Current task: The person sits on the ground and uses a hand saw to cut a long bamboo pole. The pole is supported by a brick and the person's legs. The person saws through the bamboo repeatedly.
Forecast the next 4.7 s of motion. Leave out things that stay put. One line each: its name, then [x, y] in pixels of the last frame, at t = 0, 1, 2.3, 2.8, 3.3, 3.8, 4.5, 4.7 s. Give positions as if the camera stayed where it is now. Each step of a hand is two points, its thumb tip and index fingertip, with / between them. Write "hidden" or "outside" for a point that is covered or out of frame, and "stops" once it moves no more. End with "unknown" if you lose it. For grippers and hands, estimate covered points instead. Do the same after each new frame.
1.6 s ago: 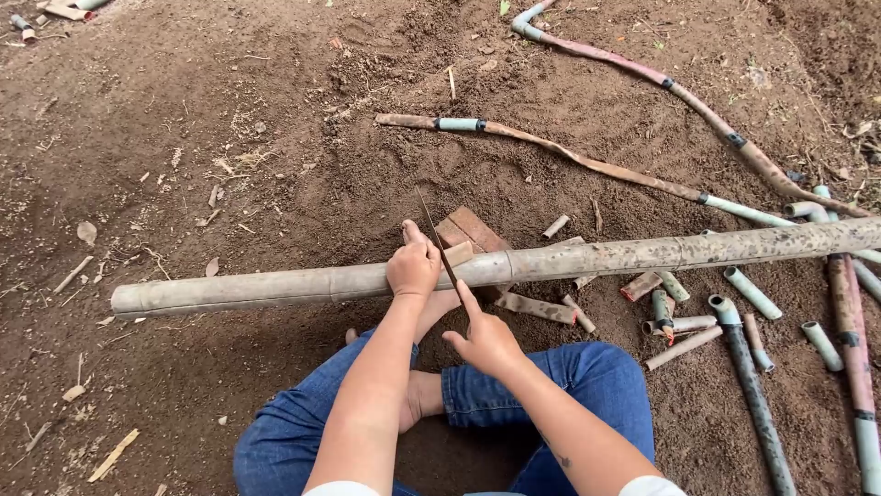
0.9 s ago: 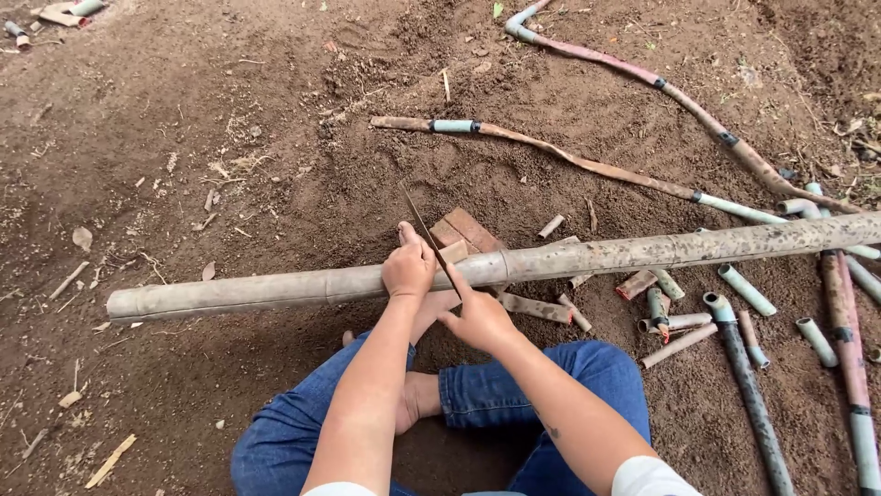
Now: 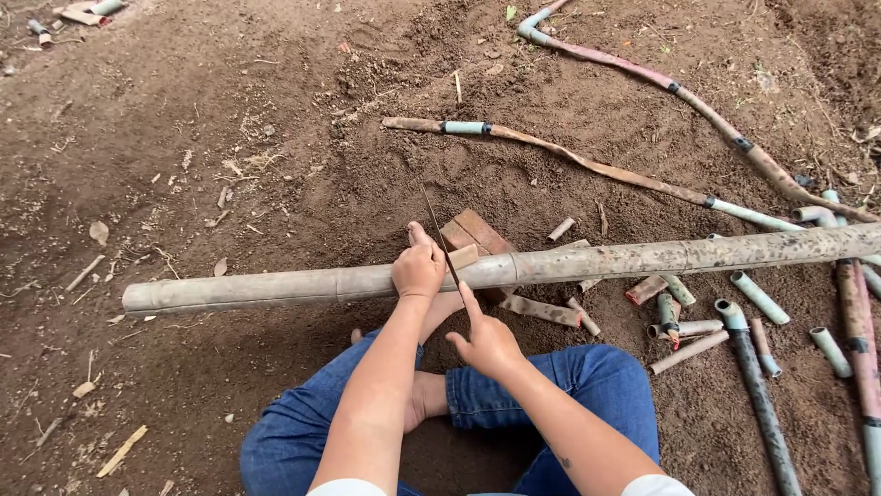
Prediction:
left hand: [437, 243]/[421, 227] [437, 249]/[413, 223] [435, 247]/[412, 221] [437, 247]/[414, 222] [436, 247]/[414, 222] [438, 244]/[431, 256] [437, 244]/[427, 238] [433, 245]/[413, 222]
right hand: [452, 334]/[466, 283] [453, 327]/[463, 280] [457, 334]/[471, 284] [455, 340]/[468, 291] [450, 329]/[465, 279] [443, 315]/[456, 263] [453, 338]/[467, 287] [450, 326]/[463, 276]

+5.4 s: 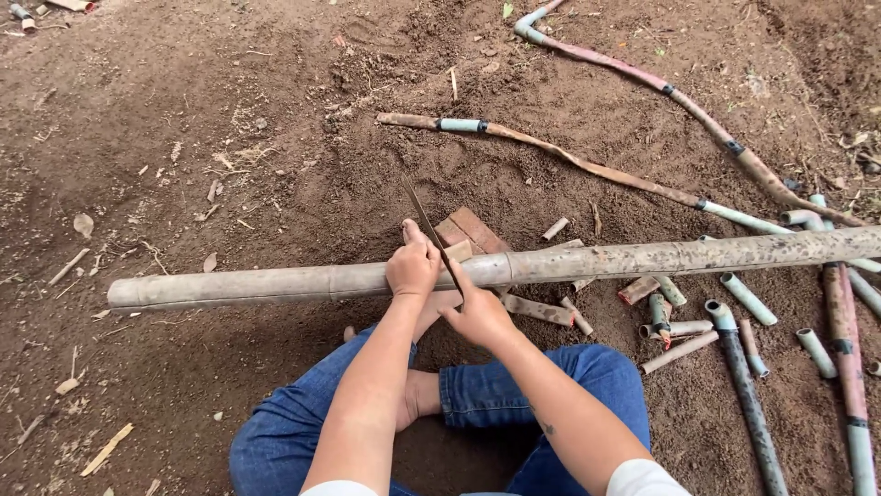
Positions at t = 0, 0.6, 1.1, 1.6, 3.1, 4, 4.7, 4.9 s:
thin hand saw: [435, 240] [433, 235] [440, 249] [445, 256] [431, 236] [443, 252] [440, 256] [438, 249]
left hand: [432, 244]/[407, 219] [436, 241]/[421, 231] [432, 242]/[411, 220] [434, 246]/[410, 219] [434, 245]/[420, 235] [434, 247]/[412, 221] [432, 242]/[413, 227] [433, 243]/[419, 240]
right hand: [443, 307]/[457, 259] [438, 304]/[453, 253] [445, 322]/[460, 273] [449, 329]/[466, 281] [443, 307]/[454, 259] [456, 333]/[470, 284] [448, 331]/[459, 282] [447, 324]/[460, 275]

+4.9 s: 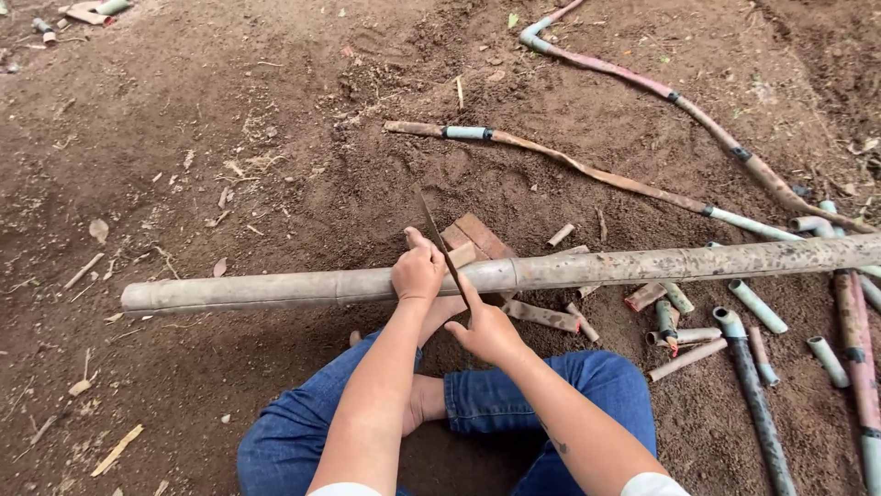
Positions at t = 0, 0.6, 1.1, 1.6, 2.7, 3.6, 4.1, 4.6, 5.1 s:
left hand: [438, 245]/[424, 241] [438, 252]/[420, 220] [439, 251]/[417, 224] [439, 246]/[432, 252] [439, 252]/[417, 223] [439, 246]/[429, 250] [438, 251]/[420, 229] [440, 247]/[425, 232] [439, 248]/[417, 224]

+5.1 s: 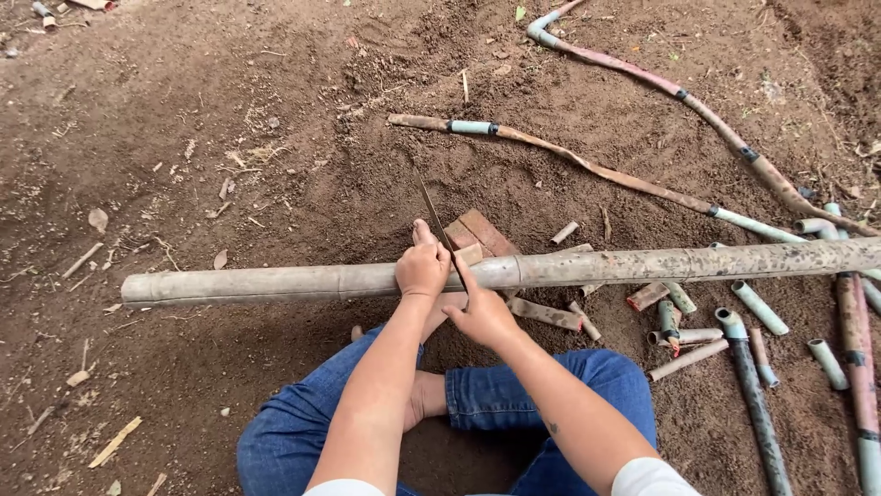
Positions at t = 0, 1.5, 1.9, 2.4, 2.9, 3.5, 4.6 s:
thin hand saw: [442, 231] [449, 254] [452, 255] [450, 254] [443, 244] stops
right hand: [446, 311]/[460, 259] [459, 328]/[472, 279] [460, 339]/[476, 291] [458, 334]/[471, 286] [450, 323]/[464, 273] [449, 313]/[461, 265] [440, 311]/[458, 260]

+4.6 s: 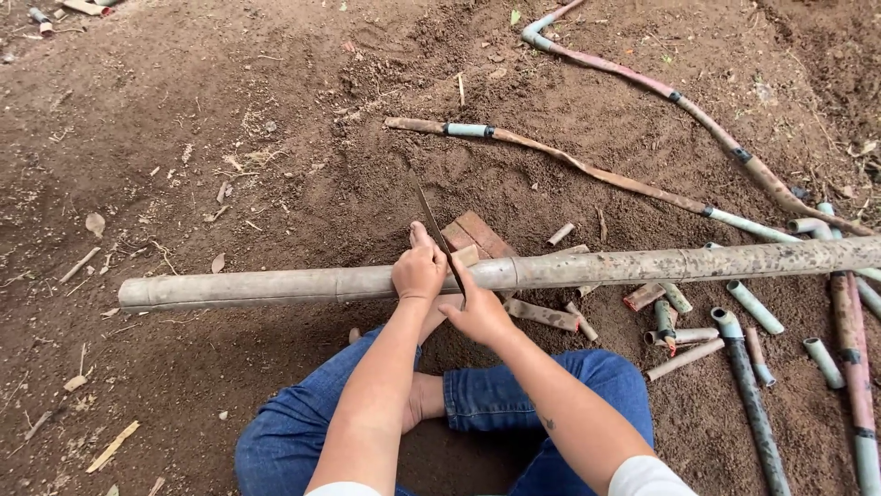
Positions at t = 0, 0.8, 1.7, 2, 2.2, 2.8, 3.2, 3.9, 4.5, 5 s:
thin hand saw: [439, 238] [448, 256] [443, 250] [448, 257] [443, 253] [446, 256] [448, 256] [449, 262] [458, 277] [448, 287]
small flat wood piece: [463, 256] [462, 259] [458, 255] [463, 259] [459, 257] [461, 258] [464, 261] [462, 259] [465, 274] [458, 289]
left hand: [439, 247]/[421, 224] [439, 249]/[420, 225] [437, 249]/[417, 223] [441, 249]/[427, 229] [436, 250]/[416, 222] [439, 252]/[422, 230] [440, 248]/[429, 242] [439, 247]/[430, 248] [468, 312]/[442, 270] [445, 314]/[424, 279]
right hand: [439, 310]/[455, 259] [456, 334]/[470, 287] [452, 326]/[465, 279] [455, 341]/[470, 292] [454, 328]/[466, 280] [452, 328]/[467, 281] [456, 335]/[468, 287] [460, 345]/[472, 295] [470, 354]/[479, 305] [479, 377]/[481, 325]

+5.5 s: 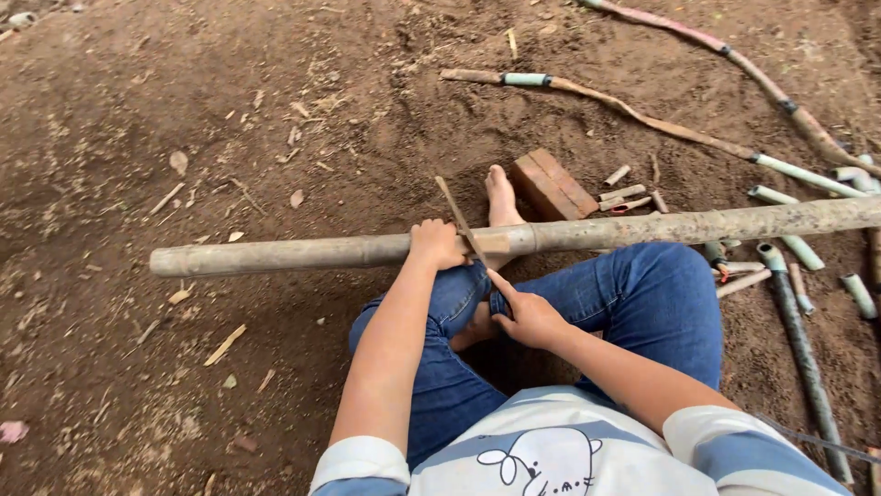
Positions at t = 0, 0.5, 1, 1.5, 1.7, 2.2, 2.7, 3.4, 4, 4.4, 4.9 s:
long bamboo pole: [534, 238] [529, 237] [514, 239] [528, 235] [533, 240] [526, 232] [528, 239] [517, 233] stops
thin hand saw: [465, 230] [459, 240] [450, 244] [506, 255] [508, 262] [484, 244] [493, 213] [480, 212] [472, 215] [472, 219] [460, 212]
small flat wood piece: [483, 244] [471, 241] [453, 242] [464, 228] [457, 216] [437, 198] [469, 218] [483, 214] [474, 216] stops
left hand: [464, 260]/[449, 237] [451, 258]/[437, 240] [435, 255]/[426, 244] [462, 239]/[450, 229] [457, 230]/[444, 221] [430, 208]/[425, 207] [458, 228]/[454, 219] [472, 224]/[465, 222] [461, 226]/[456, 227] [453, 220]/[447, 223] [451, 222]/[447, 230]
right hand: [499, 318]/[492, 269] [502, 317]/[493, 275] [503, 315]/[491, 277] [522, 289]/[513, 260] [524, 294]/[513, 274] [514, 291]/[506, 276] [532, 269]/[521, 255] [523, 265]/[510, 233] [518, 271]/[505, 239] [523, 282]/[507, 243] [508, 261]/[494, 232]

